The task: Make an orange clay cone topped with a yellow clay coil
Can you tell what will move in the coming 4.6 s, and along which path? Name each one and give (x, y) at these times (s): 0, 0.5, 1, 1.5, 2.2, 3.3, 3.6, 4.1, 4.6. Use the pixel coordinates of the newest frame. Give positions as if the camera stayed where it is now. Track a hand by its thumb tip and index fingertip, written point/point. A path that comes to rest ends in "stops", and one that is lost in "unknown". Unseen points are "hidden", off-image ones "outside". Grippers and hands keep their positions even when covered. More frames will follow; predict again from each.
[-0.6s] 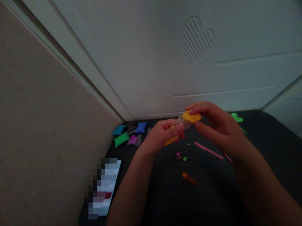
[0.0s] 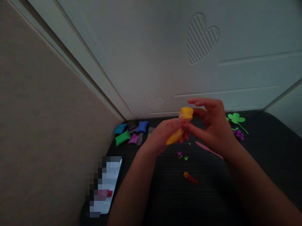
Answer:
clear zip bag of yellow clay: (176, 133) (178, 129) (177, 124) (182, 133) (189, 143) (191, 139) (192, 141) (192, 142) (187, 139)
lump of yellow clay: (186, 113) (185, 110) (184, 110) (184, 112) (184, 122) (183, 118) (185, 119) (183, 121) (181, 119)
left hand: (183, 119)/(190, 130) (188, 120)/(186, 126) (186, 119)/(183, 110) (181, 120)/(181, 110) (180, 130)/(180, 128) (183, 131)/(178, 125) (181, 129)/(180, 119) (184, 134)/(179, 127) (180, 126)/(177, 118)
right hand: (186, 128)/(192, 106) (190, 118)/(188, 116) (193, 120)/(192, 117) (194, 122)/(193, 118) (195, 124)/(196, 126) (193, 119)/(195, 119) (195, 118)/(195, 118) (192, 120)/(193, 119) (189, 119)/(191, 120)

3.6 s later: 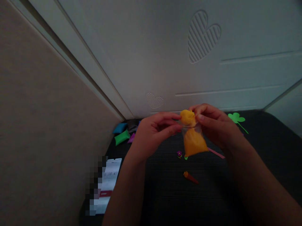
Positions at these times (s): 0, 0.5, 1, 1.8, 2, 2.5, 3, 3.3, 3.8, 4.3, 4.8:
clear zip bag of yellow clay: (194, 141) (194, 141) (189, 138) (192, 138) (188, 138) (184, 141) (177, 129) (179, 130) (177, 133) (180, 140) (180, 154)
lump of yellow clay: (188, 118) (185, 121) (184, 118) (191, 112) (188, 115) (187, 119) (179, 109) (182, 108) (182, 113) (184, 123) (181, 130)
left hand: (183, 129)/(182, 118) (186, 133)/(181, 126) (181, 126)/(178, 117) (182, 120)/(183, 118) (180, 120)/(181, 121) (179, 120)/(176, 123) (171, 113)/(169, 115) (173, 114)/(172, 115) (181, 120)/(180, 107) (190, 137)/(186, 120) (188, 142)/(183, 138)
right hand: (197, 118)/(197, 117) (194, 119)/(195, 119) (191, 118)/(193, 119) (200, 115)/(203, 116) (198, 117)/(199, 118) (198, 122)/(197, 122) (184, 126)/(186, 114) (187, 122)/(188, 115) (189, 126)/(190, 117) (190, 129)/(192, 129) (187, 131)/(191, 133)

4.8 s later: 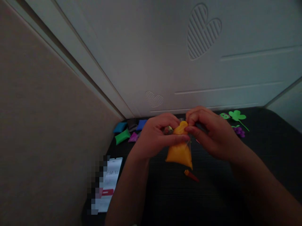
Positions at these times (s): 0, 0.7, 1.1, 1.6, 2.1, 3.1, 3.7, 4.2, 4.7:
clear zip bag of yellow clay: (180, 153) (175, 131) (176, 138) (175, 135) (162, 118) (167, 122) (149, 114) (174, 122) (185, 127)
lump of yellow clay: (181, 129) (176, 112) (181, 115) (194, 115) (201, 110) (175, 138) (165, 134) (227, 108) (222, 110)
left hand: (189, 140)/(183, 136) (185, 130)/(187, 120) (183, 124)/(193, 133) (179, 137)/(190, 136) (168, 115)/(169, 109) (151, 122)/(170, 109) (131, 110)/(148, 106) (187, 125)/(178, 115) (207, 141)/(195, 112)
right hand: (187, 129)/(191, 131) (196, 119)/(190, 112) (186, 130)/(181, 114) (195, 126)/(200, 115) (200, 114)/(206, 95) (172, 143)/(171, 106) (159, 145)/(160, 115) (221, 100)/(215, 98) (216, 107)/(217, 104)

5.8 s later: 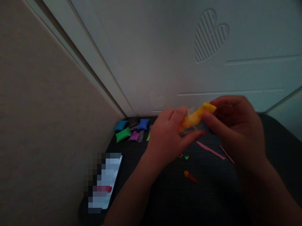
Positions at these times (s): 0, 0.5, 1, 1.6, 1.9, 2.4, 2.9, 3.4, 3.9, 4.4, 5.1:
clear zip bag of yellow clay: (185, 124) (188, 122) (188, 124) (189, 124) (188, 122) (187, 125) (184, 122) (186, 121) (191, 126) (196, 111) (190, 111)
lump of yellow clay: (199, 114) (197, 116) (203, 114) (197, 116) (195, 116) (188, 121) (189, 116) (190, 120) (196, 127) (200, 114) (192, 117)
left hand: (206, 134)/(188, 111) (200, 127)/(186, 111) (206, 135)/(191, 111) (205, 133)/(189, 111) (201, 129)/(187, 111) (193, 127)/(184, 111) (188, 124)/(182, 122) (191, 126)/(186, 119) (190, 125)/(190, 119) (198, 128)/(191, 105) (196, 126)/(185, 123)
right hand: (202, 118)/(211, 103) (198, 120)/(202, 110) (206, 114)/(218, 109) (201, 119)/(202, 110) (202, 122)/(196, 118) (185, 136)/(184, 125) (190, 125)/(189, 122) (196, 133)/(189, 129) (207, 133)/(204, 130) (208, 117)/(209, 119) (202, 127)/(198, 130)

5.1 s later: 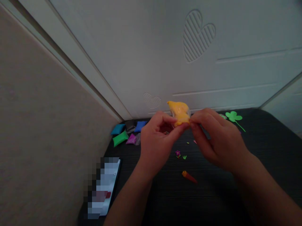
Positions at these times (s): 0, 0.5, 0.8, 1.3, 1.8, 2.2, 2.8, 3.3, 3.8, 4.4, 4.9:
clear zip bag of yellow clay: (180, 112) (180, 108) (176, 110) (178, 124) (177, 129) (176, 126) (178, 137) (180, 139) (191, 163) (186, 167) (185, 172)
lump of yellow clay: (182, 118) (179, 116) (175, 114) (182, 120) (181, 126) (180, 123) hidden hidden hidden hidden hidden
left hand: (186, 127)/(176, 124) (175, 123)/(171, 128) (176, 121)/(171, 121) (183, 135)/(180, 124) (188, 140)/(187, 132) (185, 131)/(187, 127) (179, 124)/(189, 127) (174, 125)/(182, 114) (177, 143)/(176, 141) (179, 141)/(178, 140) (184, 142)/(182, 141)
right hand: (193, 128)/(189, 131) (182, 135)/(177, 136) (183, 125)/(182, 127) (194, 119)/(189, 114) (186, 135)/(178, 118) (185, 131)/(179, 121) (186, 135)/(176, 122) (189, 133)/(178, 127) (189, 146)/(179, 146) (193, 151)/(185, 153) (195, 158)/(194, 169)

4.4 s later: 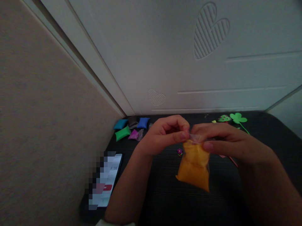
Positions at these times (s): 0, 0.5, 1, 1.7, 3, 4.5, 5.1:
clear zip bag of yellow clay: (194, 164) (192, 169) (200, 151) (196, 150) (194, 150) (200, 145) (198, 141)
left hand: (187, 137)/(185, 137) (192, 139)/(189, 138) (192, 133)/(184, 132) (194, 134)/(186, 133) (192, 127)/(186, 128) (194, 135)/(200, 130) (197, 138)/(200, 133)
right hand: (202, 149)/(195, 150) (203, 155)/(201, 167) (198, 134)/(194, 130) (195, 134)/(197, 135) (192, 125)/(189, 135) (202, 123)/(204, 128) (197, 121)/(199, 125)

